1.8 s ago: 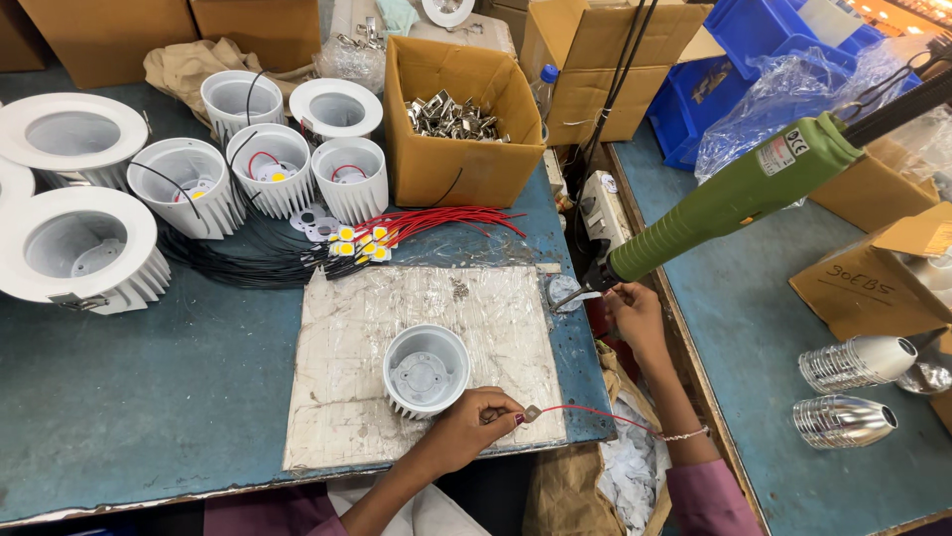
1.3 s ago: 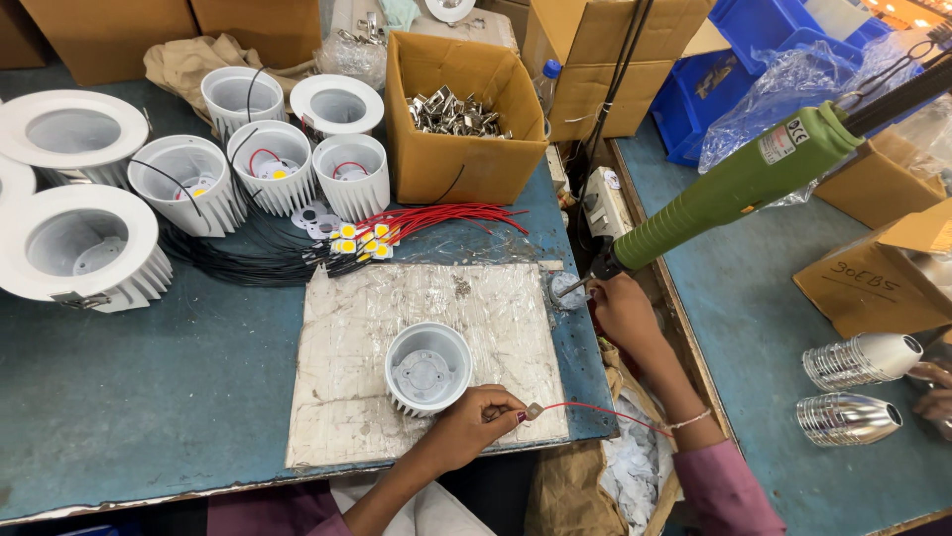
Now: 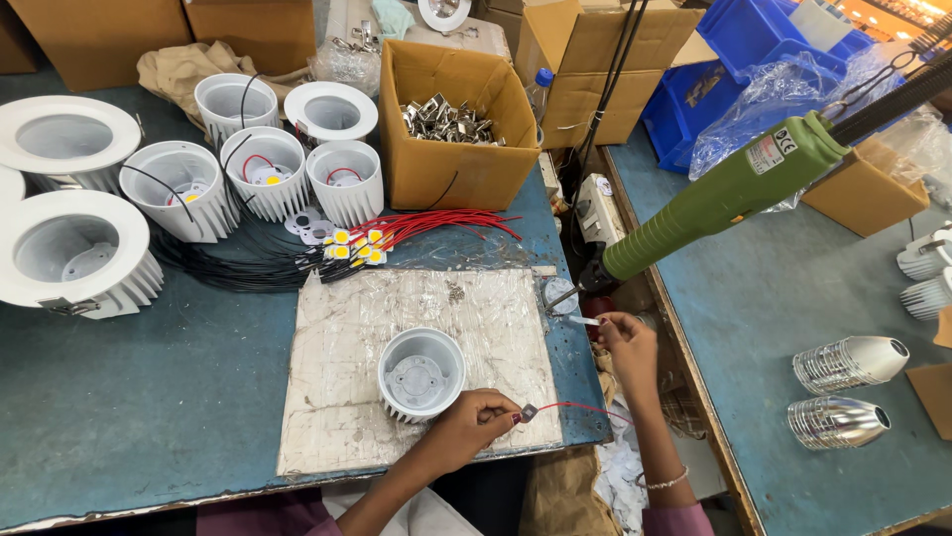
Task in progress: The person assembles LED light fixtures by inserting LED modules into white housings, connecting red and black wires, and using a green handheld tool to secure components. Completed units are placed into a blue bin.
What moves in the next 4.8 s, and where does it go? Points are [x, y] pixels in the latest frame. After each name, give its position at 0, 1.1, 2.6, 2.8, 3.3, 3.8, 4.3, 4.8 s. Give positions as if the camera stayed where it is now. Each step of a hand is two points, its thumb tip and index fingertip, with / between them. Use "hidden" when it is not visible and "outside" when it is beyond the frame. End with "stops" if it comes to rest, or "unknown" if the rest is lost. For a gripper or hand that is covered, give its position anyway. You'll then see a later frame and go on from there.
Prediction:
LED chip with red and black wires: [528, 412] [531, 372] [541, 380] stops
small paste applicator stick: [585, 320] [539, 388] [566, 402] [556, 397] [554, 391] [559, 388] [563, 400] [597, 354]
left hand: [514, 420]/[519, 424] [521, 383]/[534, 380] [527, 390]/[543, 393] stops
right hand: [603, 322]/[598, 318] [548, 412]/[548, 400] [576, 413]/[576, 402] [568, 417]/[569, 409] [566, 413]/[566, 400] [571, 410]/[571, 399] [573, 422]/[573, 410] [598, 364]/[592, 357]

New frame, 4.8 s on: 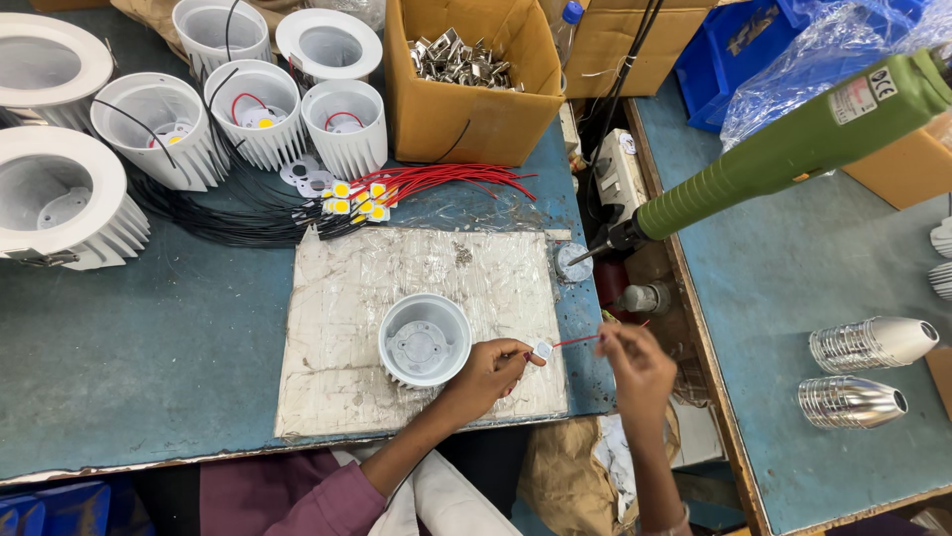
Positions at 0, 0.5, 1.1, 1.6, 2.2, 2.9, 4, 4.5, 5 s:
LED chip with red and black wires: [541, 350] [538, 360] [471, 368] [433, 340] [425, 348] stops
round white LED holder plate: [315, 183] [315, 183] [315, 183] [315, 183] [321, 183] [326, 184] [433, 365] [437, 357] [436, 355]
left hand: [526, 359]/[541, 364] [521, 370]/[536, 373] [444, 381]/[446, 369] [417, 340]/[402, 328] [326, 204]/[335, 190] [321, 189]/[314, 180] [424, 338]/[435, 338] [420, 336]/[419, 333] [423, 337]/[422, 330]
right hand: [606, 337]/[600, 329] [591, 306]/[596, 284] [521, 393]/[476, 372] [481, 364]/[433, 345] [457, 366]/[418, 340] [560, 401]/[545, 383] [567, 363]/[572, 347] [544, 365]/[544, 354] [536, 360]/[537, 349]

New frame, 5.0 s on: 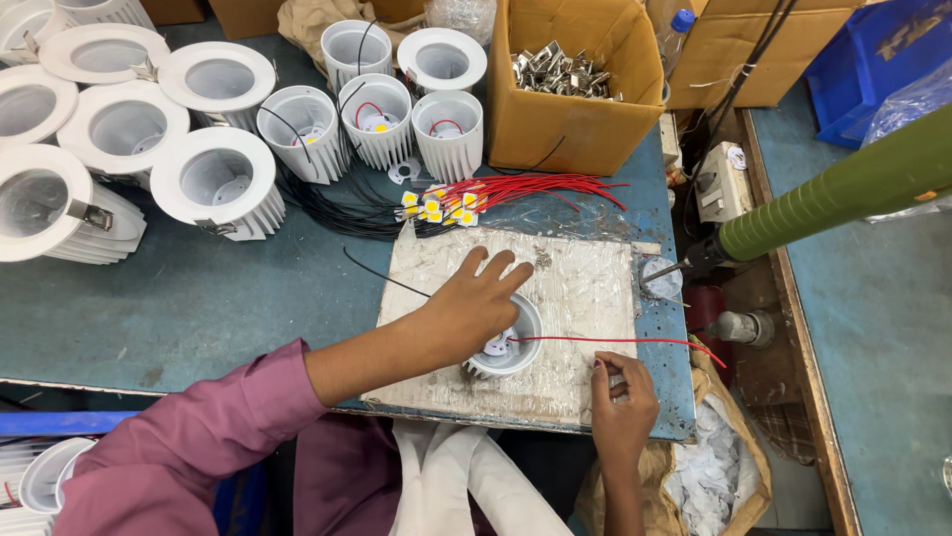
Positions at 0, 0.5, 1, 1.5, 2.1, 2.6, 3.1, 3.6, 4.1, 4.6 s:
white ribbed lamp housing: [503, 337] [503, 337] [503, 337] [503, 337] [503, 337] [509, 339] [509, 352] stops
round white LED holder plate: [497, 342] [499, 343] [495, 341] [494, 343] [499, 348] [501, 350] [499, 360] stops
left hand: [489, 328]/[490, 321] [478, 347]/[495, 321] [477, 348]/[496, 324] [481, 331]/[492, 321] [478, 345]/[492, 329] [479, 348]/[493, 331] [479, 370]/[484, 345] [476, 366]/[481, 346] [469, 372]/[480, 351] [474, 362]/[478, 347]
right hand: [600, 365]/[601, 355] [600, 365]/[602, 355] [599, 366]/[600, 355] [600, 366]/[600, 355] [600, 364]/[599, 355] [502, 400]/[537, 313] [473, 395]/[523, 322] [475, 396]/[519, 320] [564, 276]/[559, 262] [538, 271]/[537, 262]

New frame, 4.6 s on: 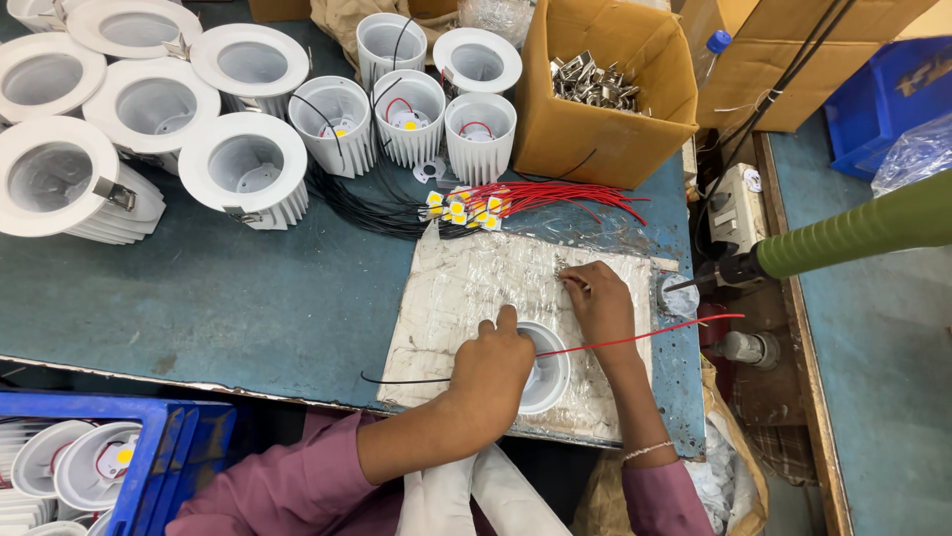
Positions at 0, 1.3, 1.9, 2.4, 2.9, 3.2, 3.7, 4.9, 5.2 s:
green electric screwdriver: [851, 228] [851, 228] [944, 181] [947, 222] [935, 233] [920, 231] [906, 239] [796, 371] [784, 360]
right hand: [564, 281]/[564, 273] [658, 312]/[656, 302] [659, 287]/[657, 284] [659, 302]/[670, 295] [652, 327]/[655, 313] [653, 342]/[671, 279] outside/[948, 211] [885, 480]/[707, 368] [860, 455]/[692, 346]

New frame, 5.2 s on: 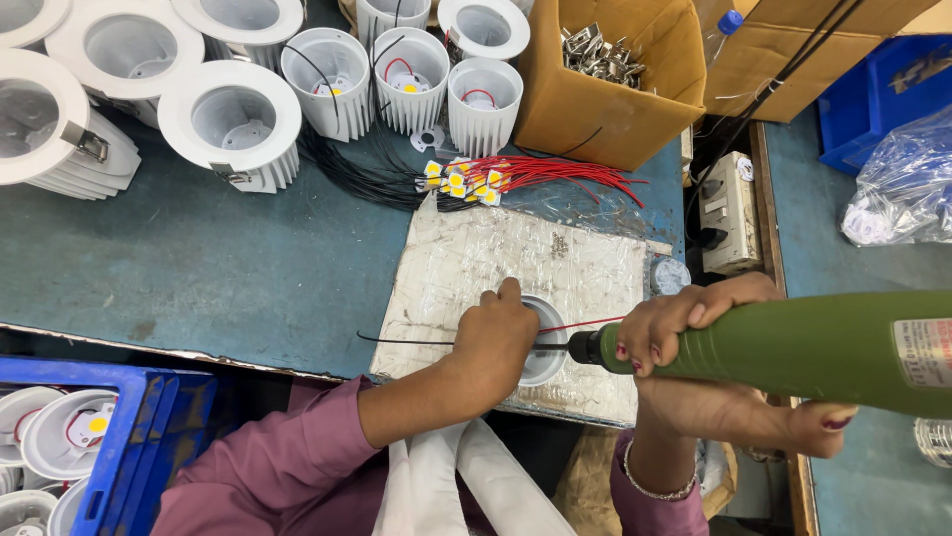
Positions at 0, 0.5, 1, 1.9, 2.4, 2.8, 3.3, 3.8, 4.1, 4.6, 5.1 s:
green electric screwdriver: [788, 350] [782, 347] [776, 342] [864, 391] [864, 418] [854, 411] [865, 401] [863, 351] [856, 348] [868, 331] [867, 299]
left hand: [502, 348]/[506, 332] [502, 350]/[508, 332] [507, 344]/[511, 331] [560, 245]/[562, 242] [550, 255]/[555, 250] [553, 232]/[554, 229] [540, 308]/[558, 301] [528, 361]/[565, 301] [525, 359]/[561, 299] [526, 407]/[533, 342] [548, 397]/[477, 313]
right hand: [877, 446]/[706, 333] [837, 436]/[685, 317] [807, 438]/[666, 318] outside/[880, 392] outside/[838, 417] outside/[831, 413] outside/[922, 404] outside/[890, 358] outside/[864, 355] outside/[854, 339] outside/[873, 309]

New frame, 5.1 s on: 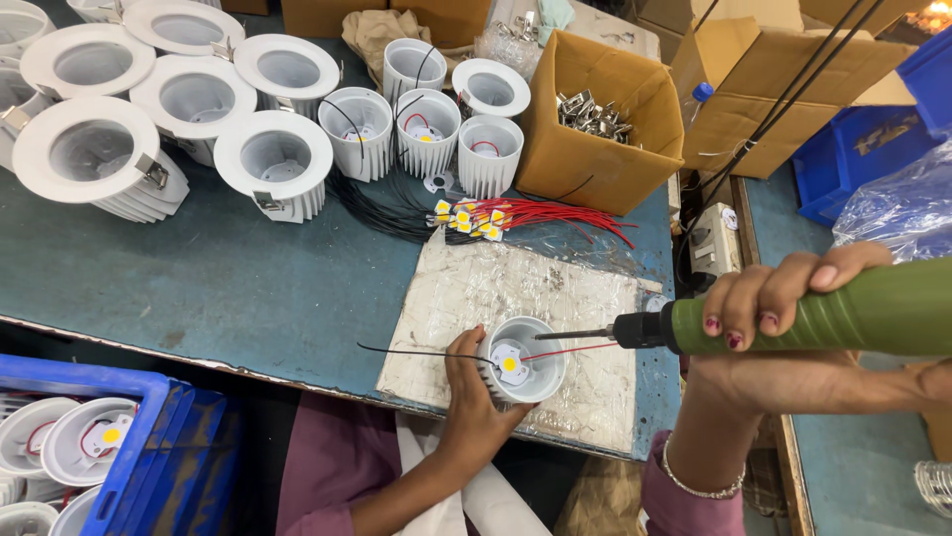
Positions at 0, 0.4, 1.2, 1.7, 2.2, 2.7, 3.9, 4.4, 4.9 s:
green electric screwdriver: [815, 317] [817, 326] [801, 319] [800, 315] [794, 320] [774, 321] [731, 306] [727, 312] [722, 317]
left hand: [542, 411]/[478, 329] [501, 407]/[485, 298] [487, 395]/[528, 313] [513, 368]/[519, 345] [505, 373]/[514, 348] [503, 372]/[515, 348] [511, 359]/[521, 351] stops
right hand: outside/[806, 313] outside/[817, 314] [949, 387]/[775, 316] [921, 382]/[744, 309] [917, 385]/[747, 315] [878, 382]/[715, 316] [784, 370]/[657, 299] [771, 378]/[653, 304] [767, 377]/[654, 309]

